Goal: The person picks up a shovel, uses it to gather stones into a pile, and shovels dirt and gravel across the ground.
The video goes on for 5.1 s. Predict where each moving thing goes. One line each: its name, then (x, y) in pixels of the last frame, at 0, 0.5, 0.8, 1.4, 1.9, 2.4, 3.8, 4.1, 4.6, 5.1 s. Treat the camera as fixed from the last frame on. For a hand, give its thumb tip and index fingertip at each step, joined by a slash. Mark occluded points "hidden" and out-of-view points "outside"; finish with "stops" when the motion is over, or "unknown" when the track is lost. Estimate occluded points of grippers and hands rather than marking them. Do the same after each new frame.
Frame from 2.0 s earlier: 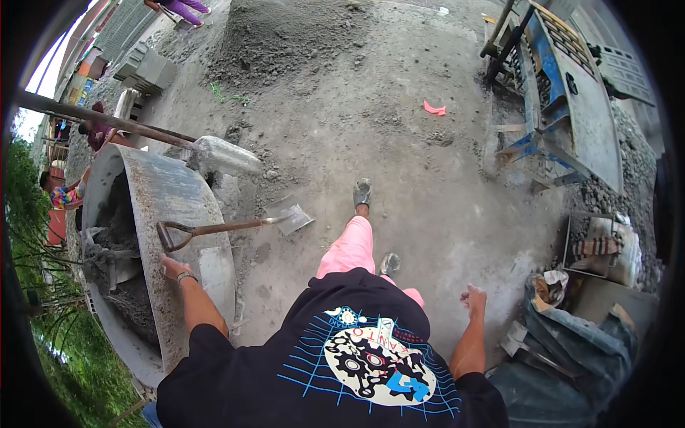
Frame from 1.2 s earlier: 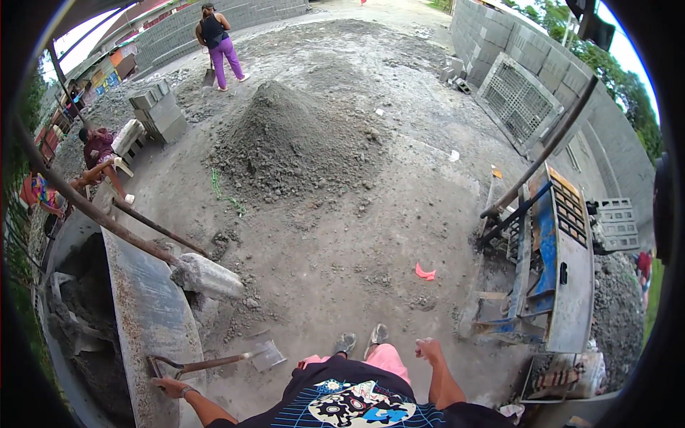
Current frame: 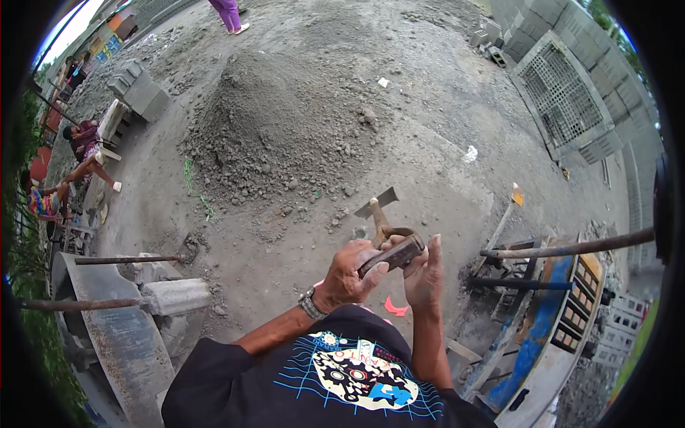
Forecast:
metal shovel with D-handle: (383, 227) (427, 167) (402, 182) (314, 182) (338, 194) (315, 193) (421, 154) (358, 183) (423, 147) (407, 147)
left hand: (386, 269)/(384, 256) (381, 167)/(385, 189) (383, 155)/(388, 163) (291, 155)/(294, 161) (306, 168)/(308, 176) (291, 169)/(296, 173) (406, 130)/(409, 142) (347, 157)/(351, 161) (402, 130)/(407, 130) (392, 133)/(397, 136)
right hand: (436, 235)/(401, 232) (392, 126)/(399, 130) (417, 114)/(421, 124) (331, 125)/(332, 130) (343, 116)/(348, 124) (325, 123)/(327, 126) (452, 82)/(457, 86) (385, 107)/(388, 112) (440, 70)/(445, 75) (438, 78)/(443, 82)

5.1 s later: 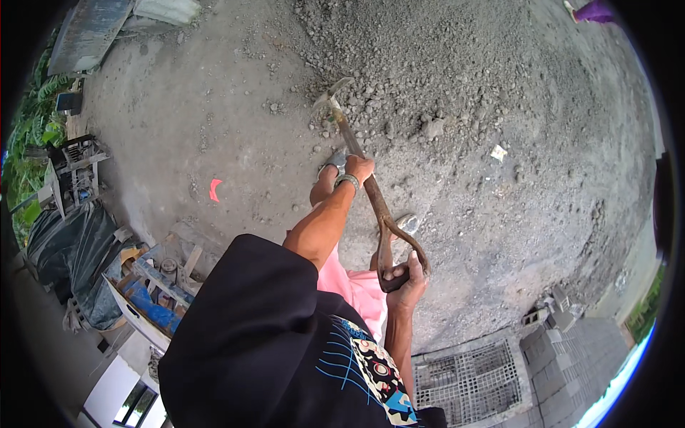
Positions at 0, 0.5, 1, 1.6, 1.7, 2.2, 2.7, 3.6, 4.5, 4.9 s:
metal shovel with D-handle: (369, 182) (441, 280) (367, 211) (468, 268) (460, 251) (461, 268) (451, 217) (458, 256) (478, 284) (466, 280)
bunch of grey stones: hidden (443, 197) (443, 197) (461, 162) (479, 172) (490, 175) (527, 274) stops
left hand: (365, 160)/(363, 167) (440, 255)/(435, 262) (352, 181)/(352, 186) (467, 248)/(458, 252) (460, 228)/(449, 229) (460, 251)/(445, 245) (450, 197)/(441, 196) (440, 225)/(436, 227) (461, 257)/(457, 262) (448, 256)/(446, 258)
right hand: (417, 256)/(409, 264) (475, 357)/(465, 363) (424, 262)/(420, 263) (499, 355)/(487, 362) (490, 337)/(476, 347) (488, 344)/(482, 338) (493, 287)/(486, 282) (500, 295)/(496, 297) (525, 320)/(518, 318) (516, 313)/(513, 313)

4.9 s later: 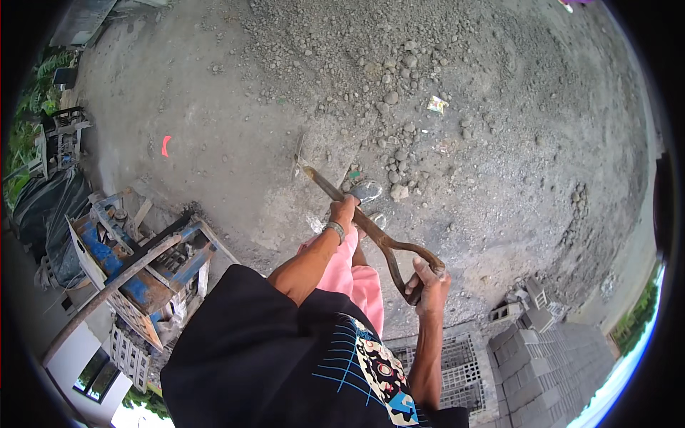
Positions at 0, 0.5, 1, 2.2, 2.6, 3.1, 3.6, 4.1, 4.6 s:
metal shovel with D-handle: (359, 216) (445, 173) (412, 218) (444, 315) (419, 286) (442, 306) (441, 271) (459, 190) (499, 176)
bunch of grey stones: (398, 166) (435, 118) (439, 169) (445, 247) (441, 247) (431, 228) (429, 208) stops
left hand: (353, 197)/(354, 203) (448, 152)/(434, 150) (414, 216)/(397, 204) (446, 293)/(440, 296) (423, 268)/(415, 272) (443, 284)/(440, 291) (442, 251)/(432, 254) (453, 174)/(444, 179) (494, 164)/(481, 166)
right hand: (418, 261)/(418, 264) (475, 263)/(468, 251) (434, 305)/(428, 297) (465, 368)/(458, 366) (454, 346)/(448, 344) (475, 357)/(472, 354) (458, 343)/(453, 337) (496, 257)/(490, 255) (532, 257)/(523, 243)

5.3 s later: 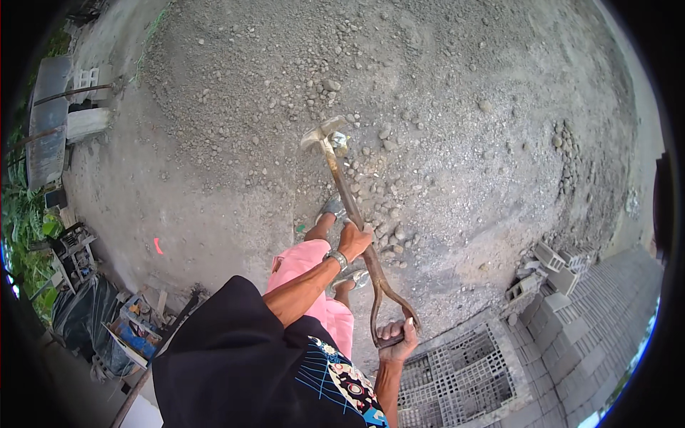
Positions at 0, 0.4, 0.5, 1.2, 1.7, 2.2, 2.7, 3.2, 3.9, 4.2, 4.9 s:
metal shovel with D-handle: (363, 235) (358, 194) (368, 221) (372, 215) (367, 201) (384, 275) (405, 219) (382, 304) (406, 333) (405, 338) (372, 270)
bunch of grey stones: (385, 223) (385, 223) (385, 223) (385, 223) (385, 223) (385, 223) (385, 223) (382, 229) (390, 248) (392, 256) (390, 256)
left hand: (371, 225)/(355, 226) (364, 178)/(353, 182) (375, 205)/(367, 210) (382, 200)/(373, 206) (373, 189)/(360, 190) (392, 263)/(382, 268) (415, 213)/(401, 207) (391, 300)/(373, 291) (411, 314)/(405, 315) (408, 322)/(402, 325) (383, 253)/(379, 256)
right hand: (413, 318)/(405, 304) (404, 266)/(395, 267) (411, 294)/(403, 290) (416, 289)/(408, 285) (402, 283)/(394, 280) (415, 358)/(413, 346) (412, 302)/(407, 293) (404, 388)/(402, 375) (426, 381)/(423, 381) (425, 394)/(422, 393) (407, 337)/(400, 340)

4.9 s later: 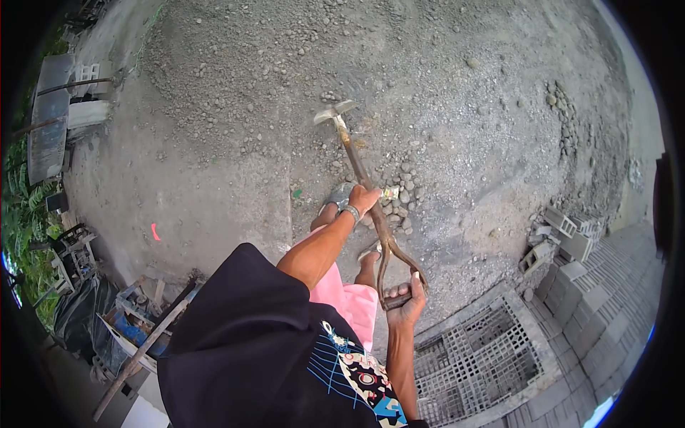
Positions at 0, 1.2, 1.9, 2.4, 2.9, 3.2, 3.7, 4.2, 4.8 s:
metal shovel with D-handle: (372, 205) (433, 313) (403, 285) (413, 300) (445, 315) (455, 328) (443, 305) (430, 288) (465, 279)
bunch of grey stones: (392, 198) (409, 238) (398, 226) (398, 226) (423, 247) (436, 267) (434, 253) stops
left hand: (384, 195)/(380, 200) (437, 300)/(420, 296) (402, 272)/(395, 272) (416, 284)/(409, 287) (448, 303)/(442, 305) (458, 310)/(453, 314) (420, 276)/(420, 275) (301, 274)/(303, 273) (395, 223)/(393, 220)
right hand: (420, 278)/(412, 282) (463, 361)/(458, 365) (444, 331)/(441, 332) (457, 344)/(452, 341) (479, 349)/(474, 350) (486, 363)/(484, 360) (437, 348)/(443, 341) (410, 334)/(418, 323) (441, 312)/(454, 294)

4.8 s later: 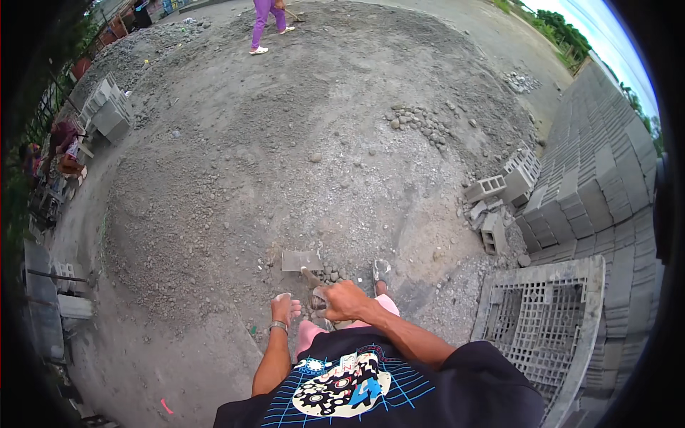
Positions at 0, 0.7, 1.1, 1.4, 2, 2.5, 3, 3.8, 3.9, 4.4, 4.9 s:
metal shovel with D-handle: (312, 281) (382, 213) (403, 179) (415, 155) (452, 116) (471, 106) (478, 108) (495, 126) (492, 123) (496, 126) (479, 123)
left hand: (288, 295)/(290, 295) (360, 216)/(369, 216) (409, 164)/(408, 173) (433, 138)/(428, 145) (439, 56)/(444, 78) (459, 70)/(453, 76) (456, 81)/(459, 89) (490, 107)/(490, 109) (485, 101)/(486, 103) (491, 109)/(491, 112) (474, 104)/(472, 108)
right hand: (317, 316)/(322, 299) (406, 177)/(401, 186) (445, 156)/(438, 168) (426, 146)/(423, 153) (451, 138)/(453, 139) (470, 118)/(469, 122) (478, 116)/(478, 119) (490, 133)/(493, 141) (486, 129)/(486, 138) (492, 133)/(492, 139) (474, 129)/(472, 135)

